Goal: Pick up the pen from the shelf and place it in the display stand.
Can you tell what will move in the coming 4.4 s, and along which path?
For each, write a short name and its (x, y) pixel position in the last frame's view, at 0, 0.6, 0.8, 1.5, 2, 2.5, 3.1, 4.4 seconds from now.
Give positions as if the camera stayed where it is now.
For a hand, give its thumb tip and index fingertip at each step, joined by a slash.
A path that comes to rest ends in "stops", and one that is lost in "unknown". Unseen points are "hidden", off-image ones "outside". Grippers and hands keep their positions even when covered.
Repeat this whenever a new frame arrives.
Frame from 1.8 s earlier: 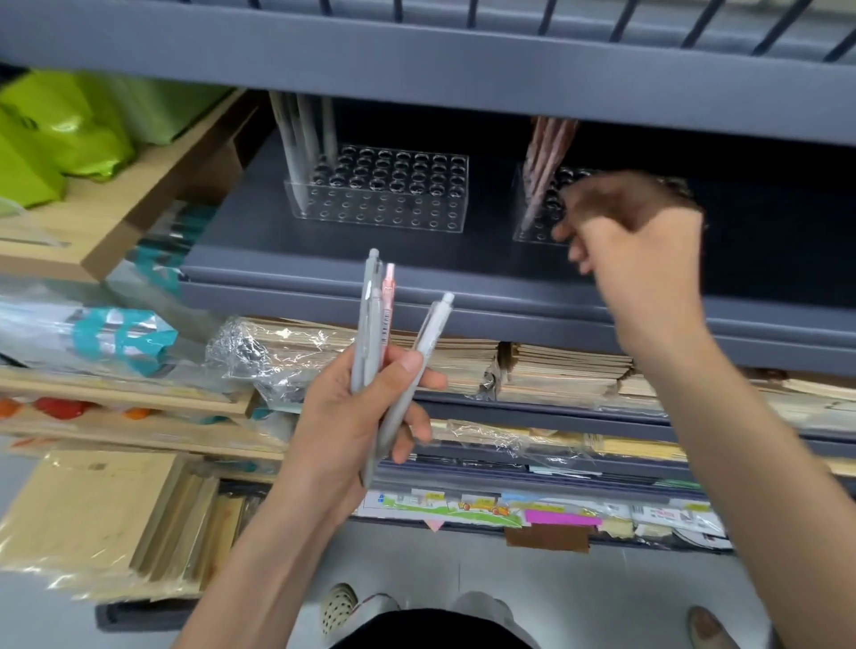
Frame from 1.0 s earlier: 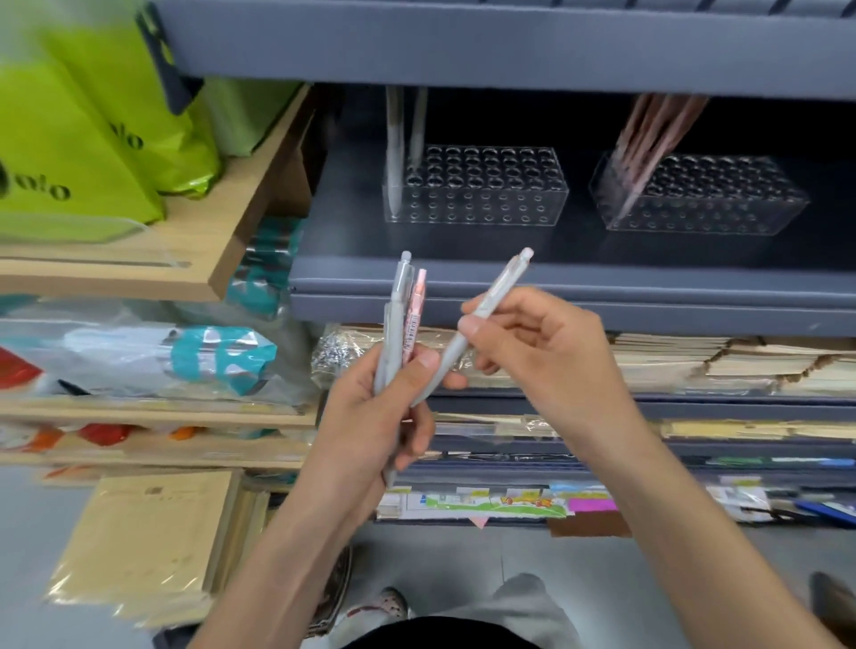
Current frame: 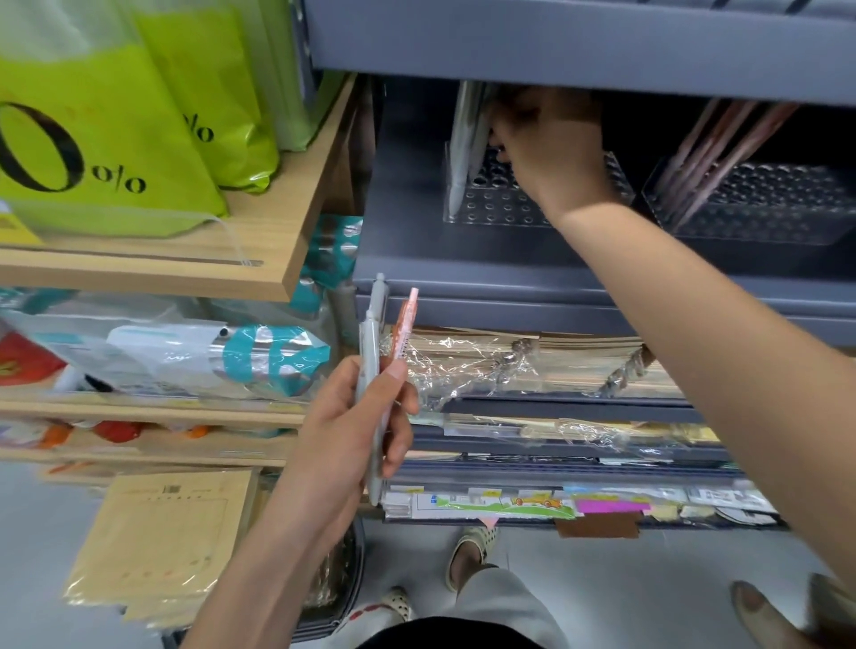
pink pen: (403, 341) (409, 348) (453, 346) (683, 290) outside (732, 161) (712, 161) hidden
light gray pen: (376, 314) (389, 318) (431, 311) (627, 297) (689, 317) (673, 327) (615, 323) (519, 129)
light gray pen: (372, 395) (373, 398) (409, 396) (604, 374) (661, 382) (651, 393) (591, 385) (401, 374)
left hand: (397, 363)/(398, 385) (399, 356)/(421, 370) (441, 359)/(457, 373) (634, 335)/(648, 346) (669, 345)/(712, 357) (648, 345)/(707, 362) (606, 342)/(617, 344) (402, 354)/(430, 364)
right hand: (493, 95)/(494, 120) (509, 188)/(505, 195) (475, 305)/(473, 303) (690, 299)/(667, 276) outside (775, 129)/(749, 149) (735, 140)/(717, 155) (570, 103)/(556, 114)

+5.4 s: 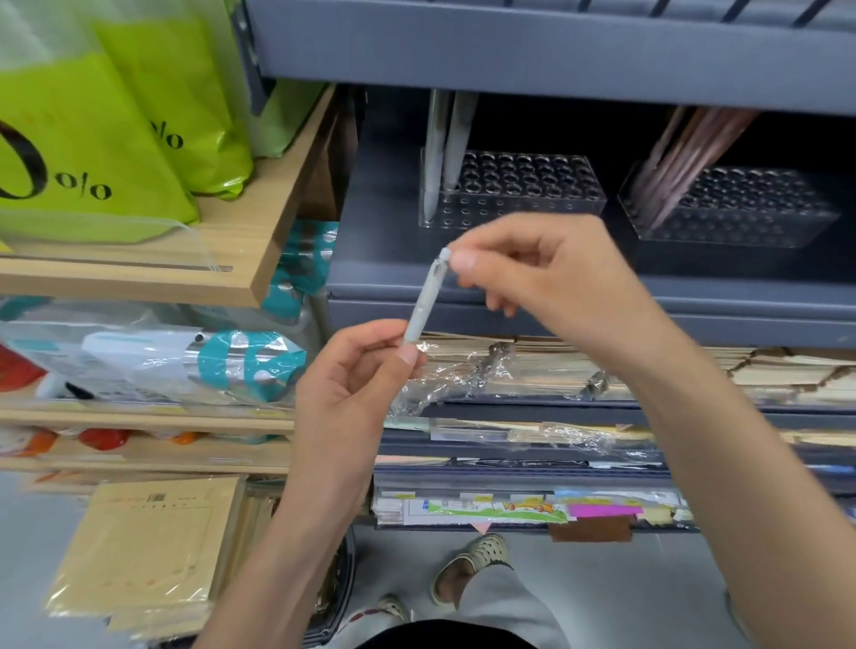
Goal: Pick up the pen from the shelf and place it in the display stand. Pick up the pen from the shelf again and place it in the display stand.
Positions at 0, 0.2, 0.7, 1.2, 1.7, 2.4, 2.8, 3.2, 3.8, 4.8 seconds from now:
light gray pen: (420, 314) (448, 309) (520, 200) (480, 140) (459, 154) (455, 156) (456, 158) (456, 158) hidden hidden
left hand: (414, 350)/(407, 326) (436, 352)/(430, 323) (428, 314)/(423, 283) (429, 299)/(409, 262) (427, 297)/(405, 260) (427, 298)/(407, 261) (421, 302)/(412, 268) (377, 423)/(402, 422) outside outside
right hand: (454, 261)/(450, 261) (463, 280)/(459, 277) (513, 212)/(509, 204) (491, 113)/(493, 120) (460, 146)/(469, 148) (463, 148)/(465, 147) (515, 169)/(501, 161) (635, 422)/(622, 415) outside outside

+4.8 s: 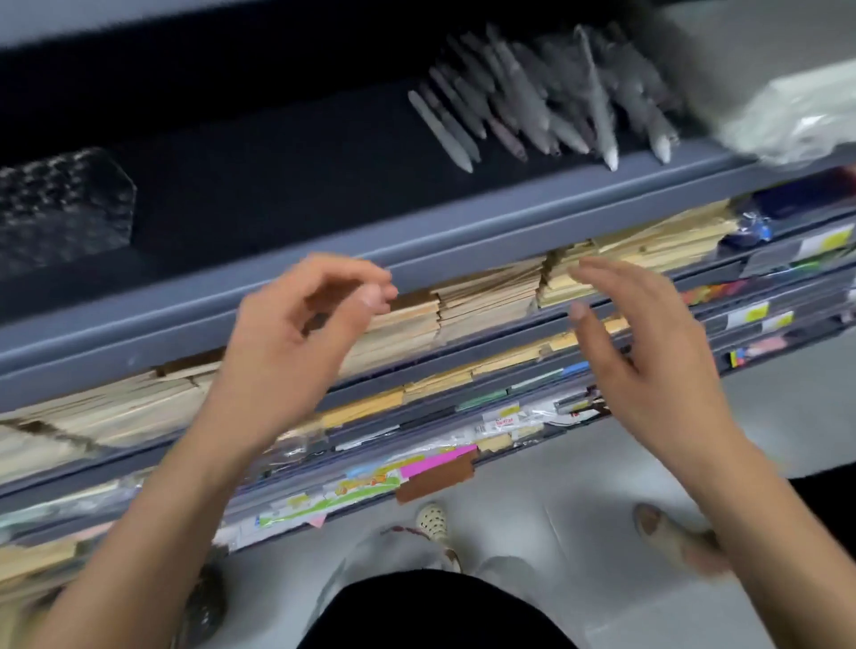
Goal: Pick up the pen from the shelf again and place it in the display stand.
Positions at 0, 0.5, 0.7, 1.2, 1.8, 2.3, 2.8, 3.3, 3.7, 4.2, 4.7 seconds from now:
left hand: (379, 285)/(393, 279) (458, 21)/(445, 25) unknown
right hand: (578, 309)/(573, 273) (554, 162)/(579, 145) (540, 158)/(563, 142) (543, 133)/(543, 100) (510, 158)/(530, 141) (513, 146)/(540, 145) (534, 169)/(539, 168) (535, 174)/(538, 162) (516, 121)/(519, 132) (508, 132)/(511, 145) (501, 121)/(516, 130)

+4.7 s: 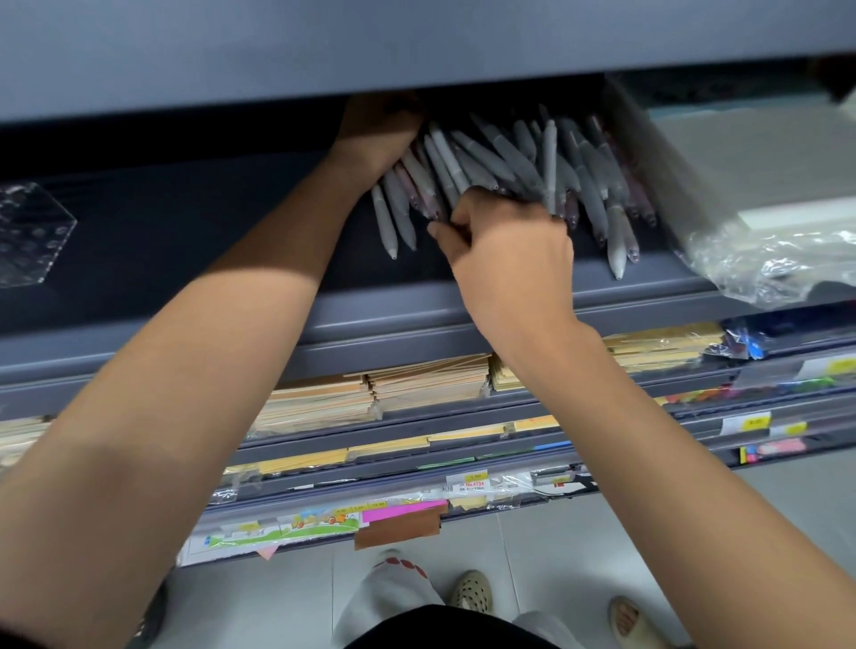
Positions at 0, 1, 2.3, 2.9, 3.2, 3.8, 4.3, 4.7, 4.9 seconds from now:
light gray pen: (550, 167) (550, 167) (543, 185) (530, 198) (562, 195) (459, 276) outside outside outside
bunch of gray and pink pens: (409, 187) (426, 196) (399, 198) (363, 200) (343, 200) (174, 383) outside outside outside
pink pen: hidden hidden hidden hidden hidden (174, 326) outside outside outside
left hand: (410, 122)/(421, 123) (451, 197)/(440, 212) (441, 207)/(410, 228) (376, 188)/(373, 215) (368, 188)/(367, 192) (236, 377)/(218, 347) outside outside outside
right hand: (439, 210)/(461, 218) (542, 213)/(559, 208) (534, 204)/(551, 215) (507, 209)/(511, 239) (534, 208)/(541, 232) (446, 305)/(426, 310) outside outside outside

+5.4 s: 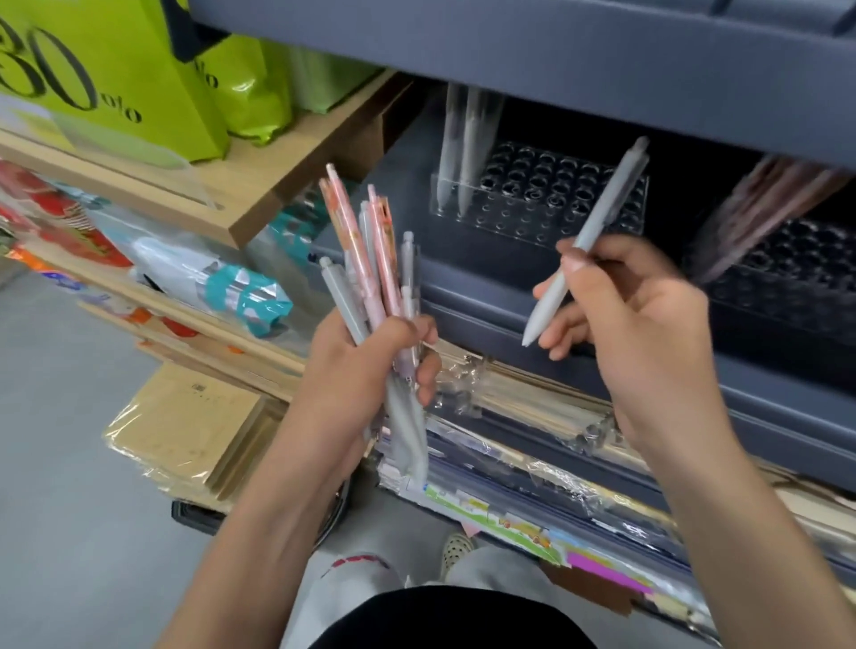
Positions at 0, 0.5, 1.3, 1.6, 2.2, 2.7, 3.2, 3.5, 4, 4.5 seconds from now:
light gray pen: (586, 241) (610, 194) (522, 125) (521, 123) (496, 133) stops
bunch of gray and pink pens: (381, 321) (353, 298) (319, 307) (314, 321) (329, 327) (393, 349) (391, 334) (367, 322) (368, 320) (356, 320)
gray pen: (408, 281) (385, 263) (353, 275) (350, 284) (369, 300) (441, 344) (449, 337) (474, 318) (486, 282) (549, 203)
pink pen: (388, 270) (366, 249) (337, 265) (333, 275) (349, 284) (417, 304) (395, 279) (362, 268) (382, 269) (366, 270)
light gray pen: hidden (365, 367) (328, 375) (321, 390) (333, 398) (396, 425) (422, 400) (394, 383) (387, 389) (375, 390)
left hand: (426, 323)/(432, 317) (387, 309)/(396, 317) (354, 318)/(361, 318) (346, 329)/(356, 328) (364, 341)/(370, 324) (428, 365)/(449, 343) (414, 326)/(445, 327) (398, 309)/(396, 342) (411, 328)/(412, 347) (401, 329)/(385, 342)
right hand: (567, 256)/(556, 256) (557, 218)/(569, 201) (513, 121)/(539, 98) (508, 127)/(540, 104) (530, 182)/(513, 174) (461, 304)/(473, 291) (482, 300)/(490, 281) (546, 273)/(554, 263) (580, 230)/(591, 231) (496, 230)/(495, 218)

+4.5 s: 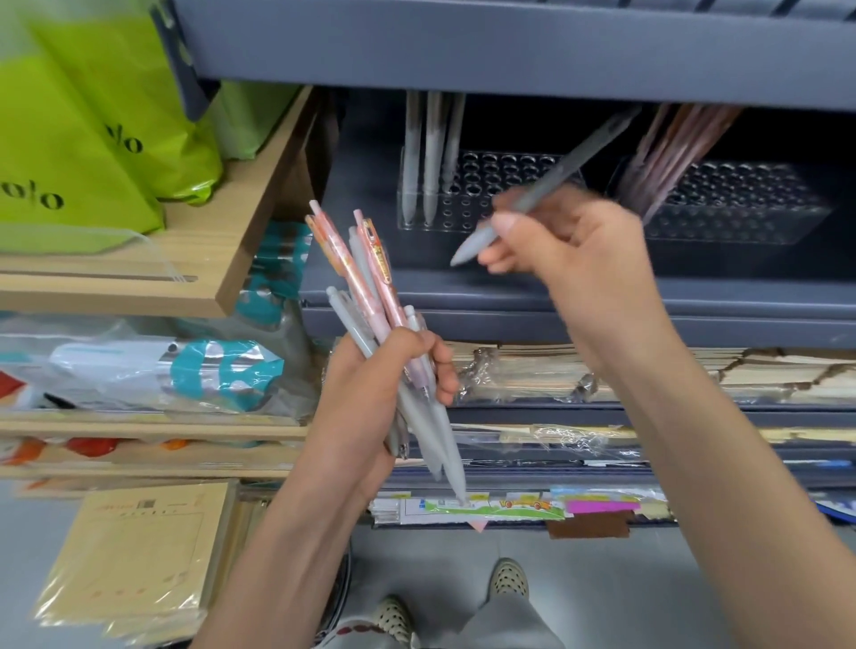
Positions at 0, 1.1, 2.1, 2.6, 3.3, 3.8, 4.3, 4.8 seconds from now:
bunch of gray and pink pens: (395, 345) (367, 370) (440, 372) (554, 354) (626, 350) (616, 357) (570, 366) (548, 377)
gray pen: (542, 187) (454, 145) hidden hidden hidden hidden hidden hidden
pink pen: (389, 294) (379, 336) (499, 290) (635, 250) (714, 160) (682, 169) (681, 171) (675, 173)
light gray pen: (439, 405) (408, 425) (475, 440) (589, 420) (673, 402) (661, 411) (614, 420) (596, 441)
left hand: (433, 341)/(442, 354) (415, 363)/(414, 361) (500, 377)/(499, 366) (603, 351)/(602, 348) (657, 334)/(681, 338) (645, 338)/(667, 339) (602, 346)/(624, 343) (588, 369)/(612, 366)
right hand: (497, 223)/(494, 213) (462, 137)/(466, 104) (518, 237)/(508, 257) (627, 277)/(620, 247) (726, 157)/(712, 167) (698, 157)/(688, 153) (698, 167)/(685, 160) (600, 323)/(589, 322)

